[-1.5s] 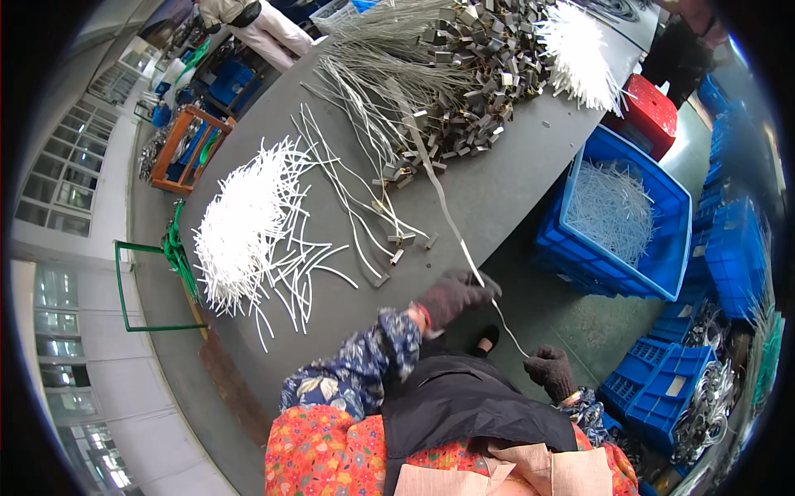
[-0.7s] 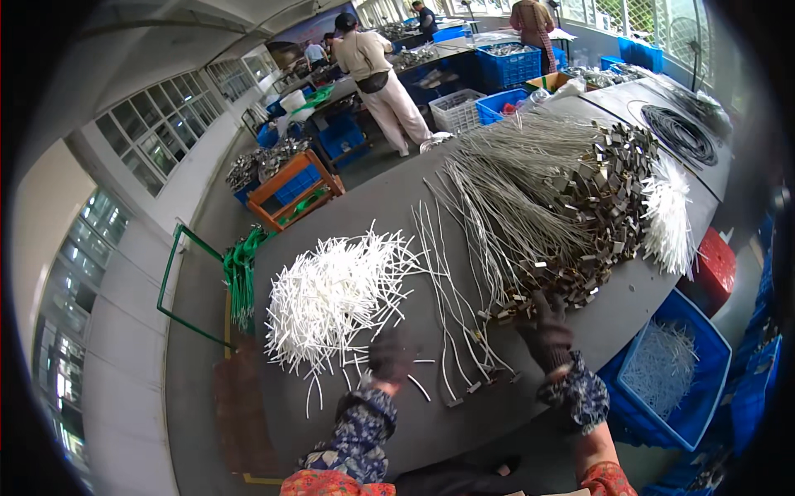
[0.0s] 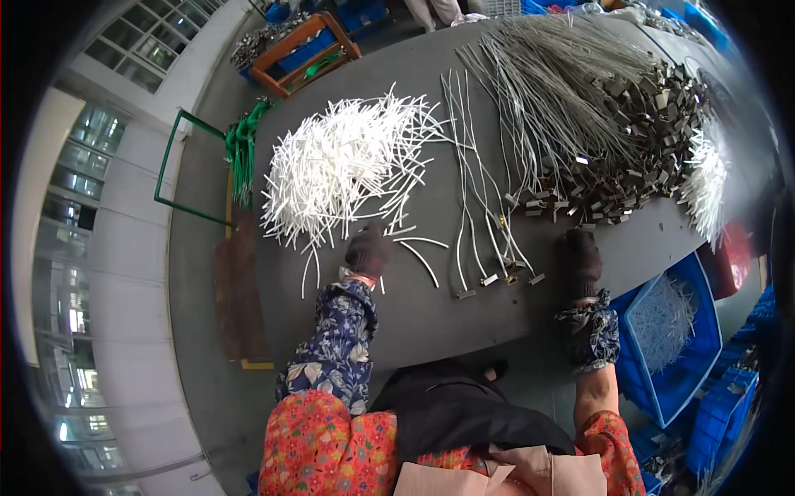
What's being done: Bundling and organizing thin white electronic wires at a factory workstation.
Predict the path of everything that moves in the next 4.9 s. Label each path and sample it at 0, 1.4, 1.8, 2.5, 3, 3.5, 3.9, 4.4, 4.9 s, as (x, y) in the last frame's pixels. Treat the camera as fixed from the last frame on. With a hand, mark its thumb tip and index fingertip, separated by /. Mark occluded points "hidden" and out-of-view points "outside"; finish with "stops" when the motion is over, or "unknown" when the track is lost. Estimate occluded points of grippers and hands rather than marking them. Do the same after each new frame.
bunch of white plastic tubes: hidden (396, 126) (399, 120) (380, 199) (405, 210) (389, 285) (411, 257) (375, 214) (533, 284)
wire with metal lock block 2: hidden hidden hidden hidden hidden hidden hidden (584, 233) (567, 232)
left hand: (385, 238)/(379, 228) (413, 141)/(400, 124) (401, 135)/(391, 126) (366, 158)/(374, 158) (426, 234)/(430, 233) (414, 288)/(411, 275) (422, 259)/(419, 249) (388, 205)/(403, 205) (553, 300)/(557, 290)
right hand: (561, 243)/(568, 239) (568, 253)/(577, 248) (568, 251)/(575, 245) (531, 242)/(535, 231) (439, 221)/(431, 215) (397, 197)/(416, 165) (553, 232)/(554, 224) (573, 272)/(577, 259) (556, 303)/(556, 302)

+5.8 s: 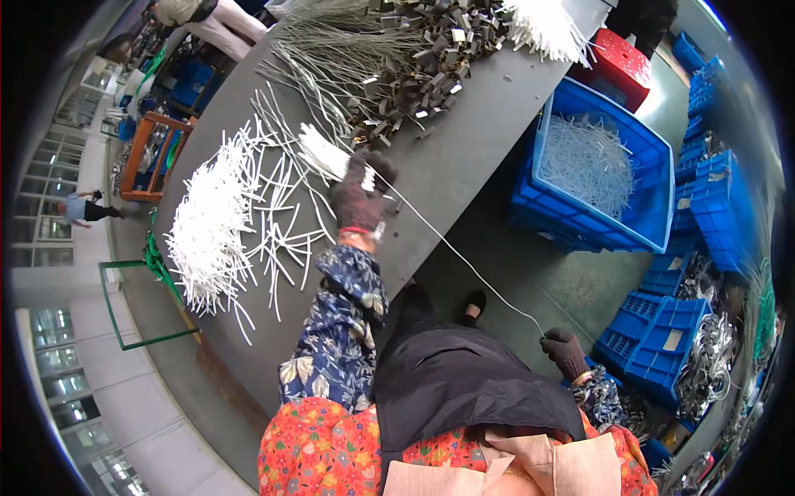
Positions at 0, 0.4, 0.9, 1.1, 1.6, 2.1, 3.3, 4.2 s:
bunch of white plastic tubes: (333, 159) (242, 136) (377, 193) (281, 184) (315, 194) (333, 181) (222, 150) (336, 196)
wire with metal lock block 2: (437, 236) (412, 230) (409, 224) (389, 243) hidden hidden hidden hidden
wire with metal lock block 3: hidden hidden hidden hidden hidden (406, 124) (390, 214) (313, 189)
left hand: (358, 155)/(371, 156) (268, 124)/(277, 124) (388, 217)/(391, 208) (311, 183)/(328, 181) (326, 216)/(330, 220) (357, 187)/(367, 185) (249, 132)/(260, 134) (342, 218)/(338, 221)
right hand: (544, 343)/(543, 344) (540, 325)/(540, 323) (517, 323)/(516, 321) (513, 319)/(512, 314) (364, 196)/(368, 170) (435, 142)/(442, 140) (534, 326)/(532, 329) (385, 262)/(388, 231)

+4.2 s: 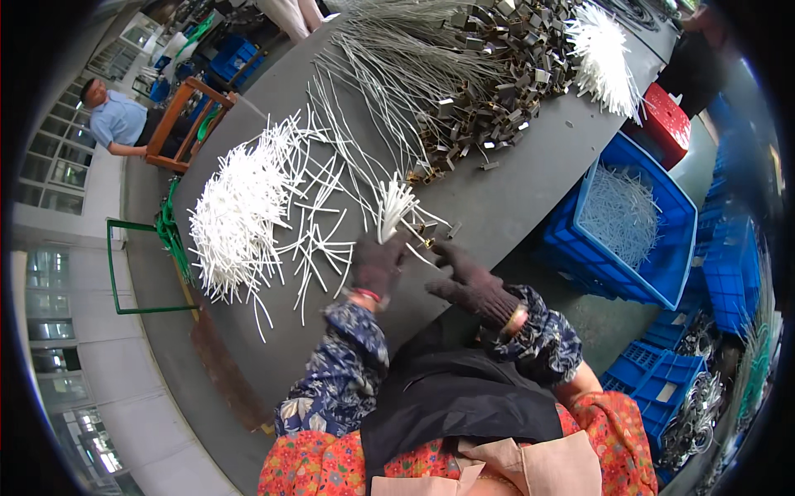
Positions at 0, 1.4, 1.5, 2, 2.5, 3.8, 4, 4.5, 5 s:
bunch of white plastic tubes: (393, 211) (291, 134) (298, 134) (347, 184) (317, 211) (330, 225) (327, 228) (328, 224) (346, 198)
wire with metal lock block 4: hidden (442, 248) (439, 247) (427, 230) (371, 228) hidden hidden hidden hidden
wire with metal lock block 5: hidden hidden hidden hidden hidden hidden (385, 140) (385, 140) (364, 162)
left hand: (396, 234)/(389, 236) (316, 130)/(326, 130) (338, 143)/(343, 137) (382, 195)/(392, 196) (342, 203)/(353, 200) (347, 241)/(348, 250) (344, 237)/(345, 245) (346, 237)/(348, 244) (363, 200)/(381, 201)
right hand: (436, 288)/(440, 256) (540, 364)/(539, 365) (540, 363)/(539, 363) (515, 342)/(515, 337) (480, 335)/(477, 330) (417, 236)/(424, 223) (386, 260)/(391, 250) (375, 220)/(384, 208) (424, 252)/(417, 243)

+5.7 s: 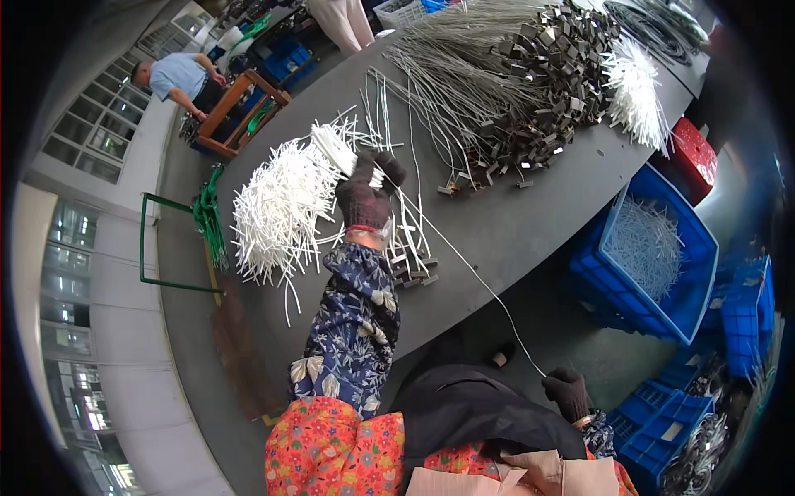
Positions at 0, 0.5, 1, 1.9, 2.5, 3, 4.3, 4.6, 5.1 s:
bunch of white plastic tubes: (338, 151) (290, 136) (478, 238) (378, 196) (438, 159) (438, 193) (386, 182) (421, 216) (400, 192)
wire with metal lock block 5: (457, 254) (436, 244) (476, 235) hidden hidden hidden hidden hidden hidden
wire with metal lock block 6: hidden hidden hidden (454, 137) (464, 170) (465, 205) (455, 264) (402, 205) hidden
left hand: (367, 151)/(379, 156) (321, 134)/(330, 136) (482, 260)/(485, 250) (392, 216)/(392, 225) (454, 167)/(466, 176) (452, 193)/(462, 205) (422, 218)/(428, 216) (431, 239)/(427, 243) (420, 200)/(428, 203)
right hand: (547, 381)/(546, 384) (551, 376)/(551, 379) (538, 365)/(536, 366) (479, 202)/(483, 194) (471, 265)/(472, 253) (495, 297)/(500, 297) (532, 365)/(534, 367) (456, 275)/(462, 253) (477, 236)/(483, 225)

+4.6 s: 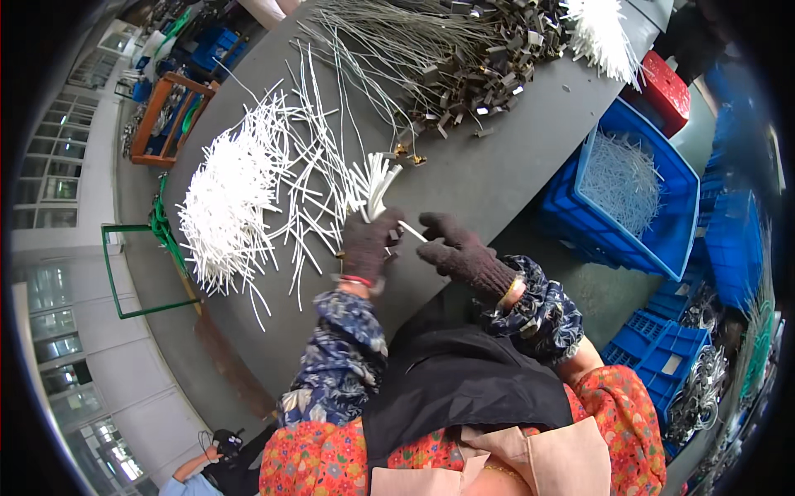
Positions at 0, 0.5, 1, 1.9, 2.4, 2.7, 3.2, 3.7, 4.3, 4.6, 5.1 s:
bunch of white plastic tubes: (375, 188) (346, 168) (332, 129) (362, 181) (319, 170) (314, 175) (355, 138) (247, 105) (327, 170) (378, 185) (383, 167)
wire with metal lock block 7: hidden (401, 119) (452, 230) (418, 215) hidden hidden hidden hidden hidden hidden hidden
wire with metal lock block 8: hidden hidden hidden hidden hidden (364, 101) (423, 196) (413, 209) (396, 216) hidden hidden
left hand: (390, 213)/(387, 216) (370, 172)/(381, 173) (358, 131)/(373, 133) (405, 212)/(410, 211) (326, 194)/(325, 206) (340, 173)/(357, 177) (383, 139)/(396, 147) (281, 93)/(295, 96) (382, 188)/(392, 196) (372, 203)/(366, 207) (405, 180)/(419, 186)
right hand: (425, 250)/(428, 221) (442, 201)/(447, 186) (538, 362)/(537, 363) (522, 325)/(522, 329) (385, 200)/(393, 169) (422, 148)/(417, 150) (526, 332)/(531, 331) (537, 351)/(545, 351) (513, 318)/(522, 313) (407, 234)/(405, 191) (474, 177)/(475, 179)

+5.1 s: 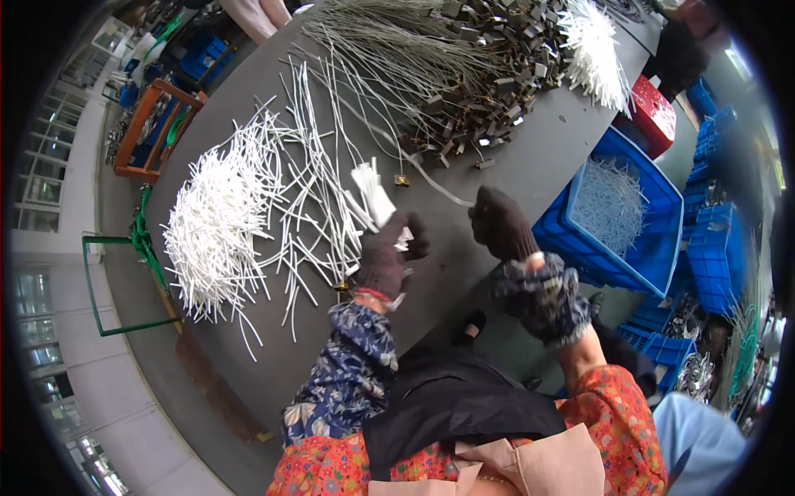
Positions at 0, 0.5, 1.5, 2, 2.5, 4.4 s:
bunch of white plastic tubes: (376, 198) (410, 182) (290, 154) (298, 190) (286, 219) (438, 258)
wire with metal lock block 9: (395, 146) (465, 253) (420, 256) (404, 253) hidden hidden
wire with metal lock block 10: hidden hidden (363, 121) (363, 121) (363, 121) (469, 290)
left hand: (399, 212)/(413, 218) (449, 200)/(449, 205) (322, 149)/(334, 149) (331, 186)/(346, 185) (303, 232)/(300, 236) (452, 272)/(456, 270)
right hand: (467, 207)/(468, 209) (541, 381)/(545, 379) (533, 385)/(540, 384) (521, 348)/(525, 349) (383, 208)/(403, 192) (516, 367)/(514, 361)

